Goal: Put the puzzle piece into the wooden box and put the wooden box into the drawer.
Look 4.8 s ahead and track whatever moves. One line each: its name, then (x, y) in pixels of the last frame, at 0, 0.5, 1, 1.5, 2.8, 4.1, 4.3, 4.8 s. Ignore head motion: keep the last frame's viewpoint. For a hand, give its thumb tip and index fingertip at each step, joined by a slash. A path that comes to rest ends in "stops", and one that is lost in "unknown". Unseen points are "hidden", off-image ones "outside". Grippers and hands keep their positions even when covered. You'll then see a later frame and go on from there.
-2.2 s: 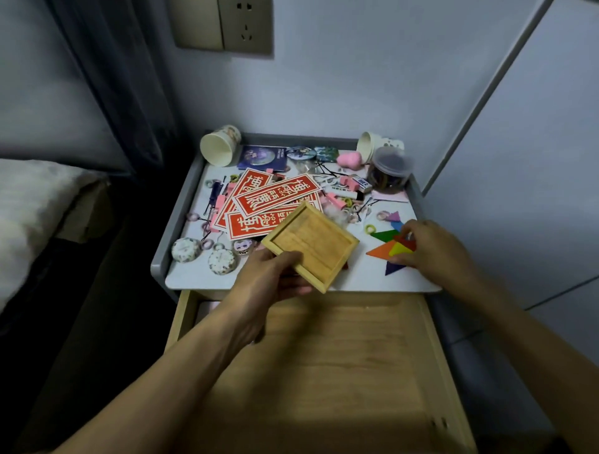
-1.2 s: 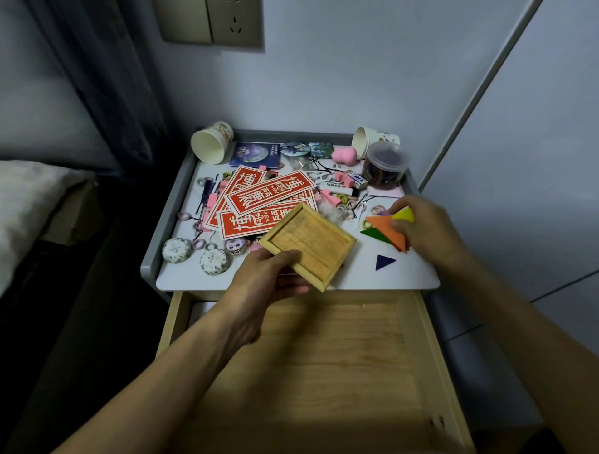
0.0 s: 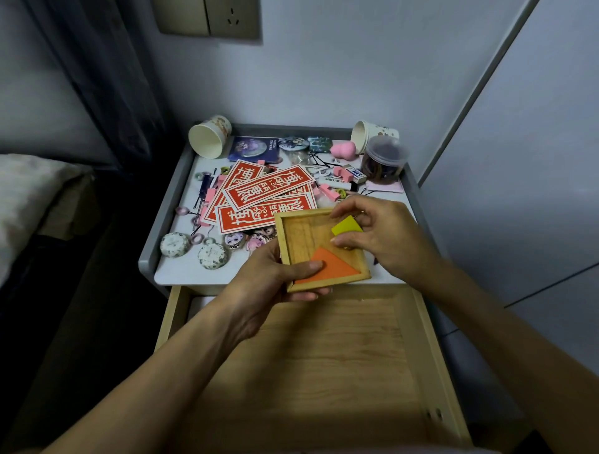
square wooden tangram tray: (321, 249) (322, 250) (311, 248) (305, 243) (311, 250) (312, 262) (309, 261) (308, 257)
orange triangle piece: (329, 267) (326, 270) (306, 263) (300, 259) (304, 264) (296, 275) stops
yellow square piece: (346, 227) (336, 245) (325, 249) (320, 244) (325, 254) (321, 268) stops
green triangle piece: (373, 227) (373, 227) (373, 227) (373, 227) (374, 199) (295, 238) (294, 237) (293, 234)
red triangle piece: (403, 234) (403, 234) (403, 234) (390, 233) (406, 194) (363, 215) (359, 218) (342, 245)
left hand: (324, 266)/(321, 249) (319, 270)/(316, 248) (301, 255)/(286, 241) (295, 252)/(281, 236) (301, 258)/(292, 240) (293, 247)/(289, 242) (287, 247)/(286, 240) (295, 247)/(284, 237)
right hand: (331, 242)/(330, 218) (343, 228)/(341, 206) (342, 230)/(343, 218) (381, 240)/(394, 227) (372, 199)/(373, 185) (343, 218)/(341, 207) (341, 230)/(344, 204) (333, 246)/(333, 227)

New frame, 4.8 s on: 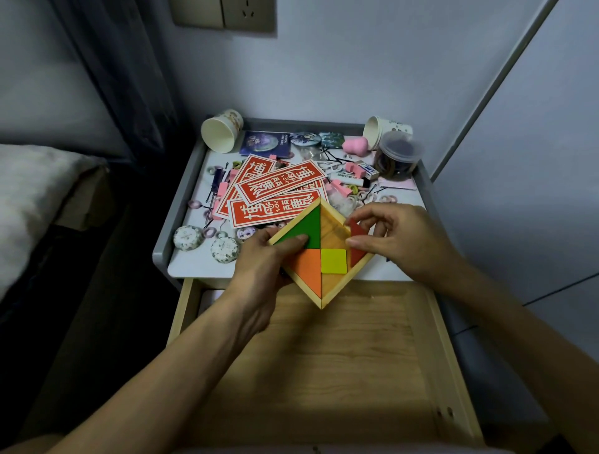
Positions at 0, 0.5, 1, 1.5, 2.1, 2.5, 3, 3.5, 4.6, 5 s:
square wooden tangram tray: (322, 253) (312, 254) (302, 245) (302, 244) (300, 236) (301, 241) (316, 258) (326, 263) (314, 245) (328, 252)
orange triangle piece: (308, 267) (301, 276) (293, 266) (294, 264) (291, 256) (291, 262) (304, 278) (312, 282) (308, 265) (316, 273)
yellow square piece: (334, 261) (325, 263) (315, 252) (316, 250) (313, 241) (313, 248) (327, 267) (336, 273) (321, 249) (341, 260)
green triangle piece: (307, 228) (295, 236) (283, 228) (284, 226) (281, 218) (282, 223) (300, 237) (312, 242) (297, 230) (311, 233)
red triangle piece: (358, 241) (344, 249) (335, 240) (334, 237) (330, 227) (331, 235) (347, 262) (358, 273) (342, 237) (360, 256)
dark purple triangle piece: (392, 253) (392, 253) (392, 253) (393, 253) (398, 217) (412, 235) (357, 251) (359, 261) (325, 271) (336, 281)
pink triangle piece: (398, 206) (398, 206) (398, 206) (398, 206) (397, 203) (375, 215) (338, 236) (335, 251) (320, 231) (337, 241)
left hand: (309, 241)/(297, 232) (317, 256)/(286, 232) (304, 246)/(274, 222) (304, 243)/(274, 223) (299, 236)/(268, 215) (299, 241)/(270, 219) (317, 259)/(289, 233) (325, 265)/(299, 238) (314, 253)/(292, 231) (322, 257)/(299, 232)
right hand: (347, 241)/(347, 223) (334, 243)/(334, 248) (379, 255)/(387, 242) (383, 253)/(389, 244) (391, 211)/(396, 210) (407, 227)/(407, 222) (339, 240)/(336, 241) (333, 252)/(338, 242) (326, 254)/(326, 244) (333, 225)/(335, 217)

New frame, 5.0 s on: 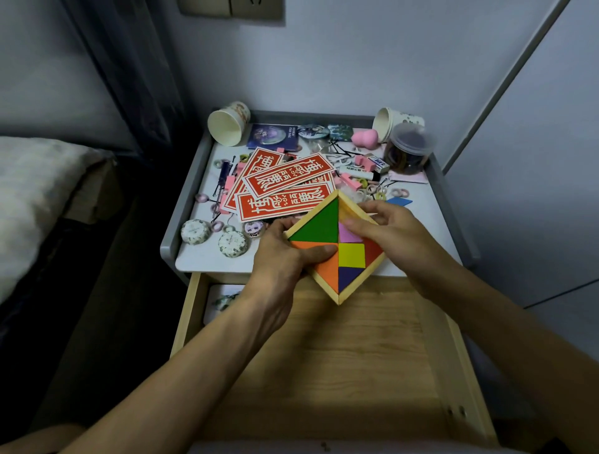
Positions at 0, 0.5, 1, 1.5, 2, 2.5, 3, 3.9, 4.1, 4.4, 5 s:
square wooden tangram tray: (338, 246) (323, 243) (314, 242) (316, 246) (329, 256) (304, 239) (262, 228) (245, 372) (239, 369) (231, 367) (231, 366)
orange triangle piece: (326, 268) (312, 261) (301, 261) (304, 265) (316, 275) (293, 259) (245, 244) (241, 392) (235, 387) (228, 385) (228, 387)
yellow square piece: (352, 255) (334, 252) (325, 250) (328, 256) (340, 267) (318, 248) (277, 235) (261, 369) (254, 365) (246, 363) (246, 364)
green triangle piece: (321, 227) (305, 222) (295, 221) (299, 224) (314, 234) (286, 220) (244, 205) (226, 367) (220, 364) (213, 363) (214, 363)
red triangle piece: (373, 251) (357, 238) (348, 237) (350, 242) (364, 257) (339, 237) (299, 218) (271, 347) (263, 343) (255, 342) (254, 343)
dark purple triangle piece: (348, 276) (332, 272) (322, 272) (324, 276) (335, 288) (314, 269) (274, 259) (267, 390) (261, 386) (254, 382) (254, 382)
pink triangle piece: (347, 235) (330, 232) (320, 230) (324, 236) (338, 247) (311, 228) (269, 217) (250, 360) (243, 356) (234, 354) (234, 354)
blue parallelogram piece: (399, 201) (399, 201) (391, 214) (399, 220) (343, 225) (314, 214) (266, 203) (242, 349) (237, 345) (229, 342) (232, 342)
left hand: (332, 252)/(309, 226) (323, 236)/(297, 222) (312, 238)/(285, 220) (317, 238)/(285, 224) (330, 248)/(296, 230) (302, 237)/(273, 220) (237, 219)/(233, 223) (184, 311)/(188, 307) (189, 310)/(190, 312) unknown
right hand: (344, 218)/(345, 211) (387, 201)/(380, 191) (391, 220)/(398, 198) (391, 219)/(394, 209) (338, 222)/(338, 202) (331, 225)/(325, 230) (284, 241)/(282, 243) (265, 374)/(266, 382) (258, 369)/(267, 369) (251, 355)/(259, 364) (274, 308)/(288, 315)

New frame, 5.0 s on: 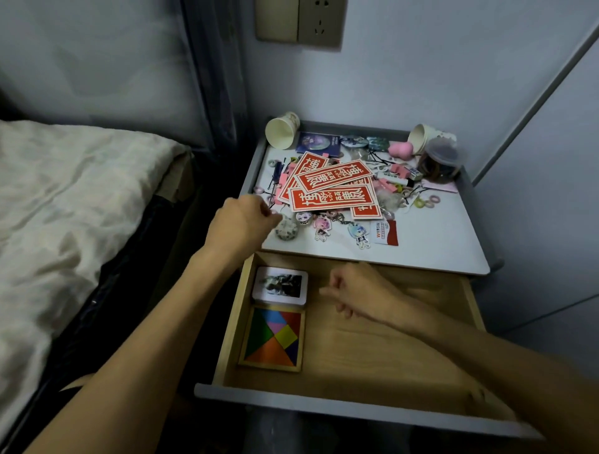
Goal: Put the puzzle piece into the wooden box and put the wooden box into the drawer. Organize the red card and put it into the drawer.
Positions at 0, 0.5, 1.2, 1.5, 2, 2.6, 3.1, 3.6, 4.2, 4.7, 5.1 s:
bunch of red printed cards: (330, 185) (325, 179) (328, 184) (319, 170) (336, 161) (368, 180) (366, 203) (364, 204) (373, 204) (357, 197) (344, 200)
left hand: (282, 211)/(268, 213) (305, 180)/(288, 163) (311, 191)/(291, 167) (292, 175)/(288, 172) (294, 169)/(296, 172) (324, 191)/(327, 190) (346, 217)/(347, 201) (316, 197)/(318, 185) (328, 203)/(326, 198) (332, 197)/(330, 194) (328, 189)/(331, 183)
right hand: (322, 282)/(334, 288) (335, 217)/(336, 164) (348, 209)/(352, 168) (351, 205)/(365, 167) (401, 174)/(419, 147) (420, 195)/(413, 192) (399, 205)/(399, 199) (420, 199)/(426, 192) (436, 198)/(446, 184) (395, 203)/(411, 184) (385, 208)/(381, 197)

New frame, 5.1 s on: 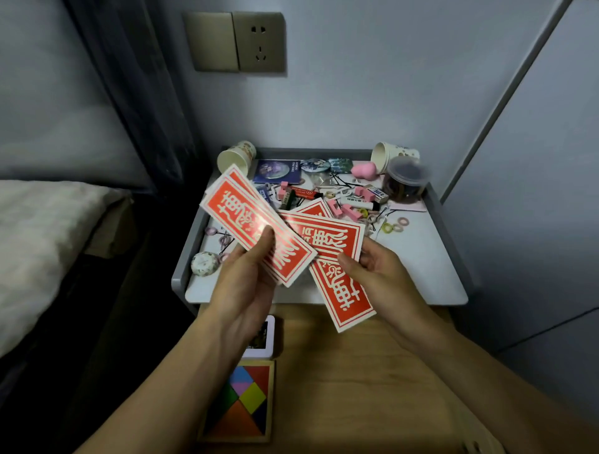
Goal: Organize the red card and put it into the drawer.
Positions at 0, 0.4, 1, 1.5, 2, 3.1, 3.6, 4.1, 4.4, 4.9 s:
bunch of red printed cards: (295, 243) (275, 236) (321, 267) (311, 256) (327, 280) (343, 246) (362, 234) (324, 307) (304, 404) (291, 374)
left hand: (274, 234)/(278, 225) (240, 222)/(210, 204) (304, 267)/(309, 262) (302, 253)/(305, 248) (321, 268)/(325, 258) (333, 279)/(332, 273) (327, 270)/(330, 268) (255, 290)/(252, 311) (211, 326)/(206, 319) (201, 325)/(207, 313)
right hand: (339, 251)/(335, 237) (343, 258)/(341, 233) (353, 278)/(344, 264) (359, 242)/(348, 237) (333, 257)/(323, 260) (334, 235)/(366, 192) (360, 238)/(385, 207) (336, 333)/(325, 331) (317, 398)/(312, 399) (303, 370)/(307, 365)

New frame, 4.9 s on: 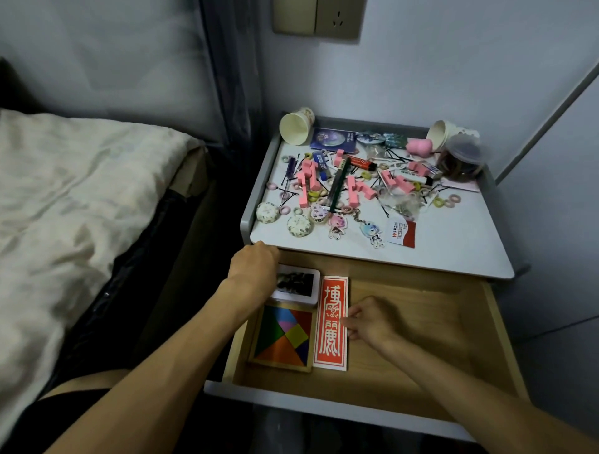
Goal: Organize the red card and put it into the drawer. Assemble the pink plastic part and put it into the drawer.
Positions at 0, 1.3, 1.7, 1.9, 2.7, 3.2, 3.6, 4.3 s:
pink notched plastic bar: (303, 198) hidden hidden hidden (285, 170) (355, 228) (384, 222) (362, 240)
pink notched plastic bar: (352, 191) (350, 185) (360, 178) (359, 170) (324, 157) (404, 211) (408, 223) (376, 245)
pink notched plastic bar: (309, 172) (309, 172) (309, 172) (309, 172) (310, 163) (381, 187) (402, 191) (392, 212)
left hand: (262, 264)/(266, 256) (300, 190)/(298, 170) (298, 190)/(296, 179) (299, 186)/(294, 177) (290, 166)/(296, 180) (357, 224)/(358, 226) (384, 222)/(377, 231) (379, 236)/(378, 241)
right hand: (343, 319)/(346, 317) (350, 194)/(354, 176) (366, 186)/(368, 187) (361, 177)/(360, 184) (326, 165)/(333, 175) (399, 204)/(388, 214) (407, 206)/(385, 209) (391, 221)/(379, 222)

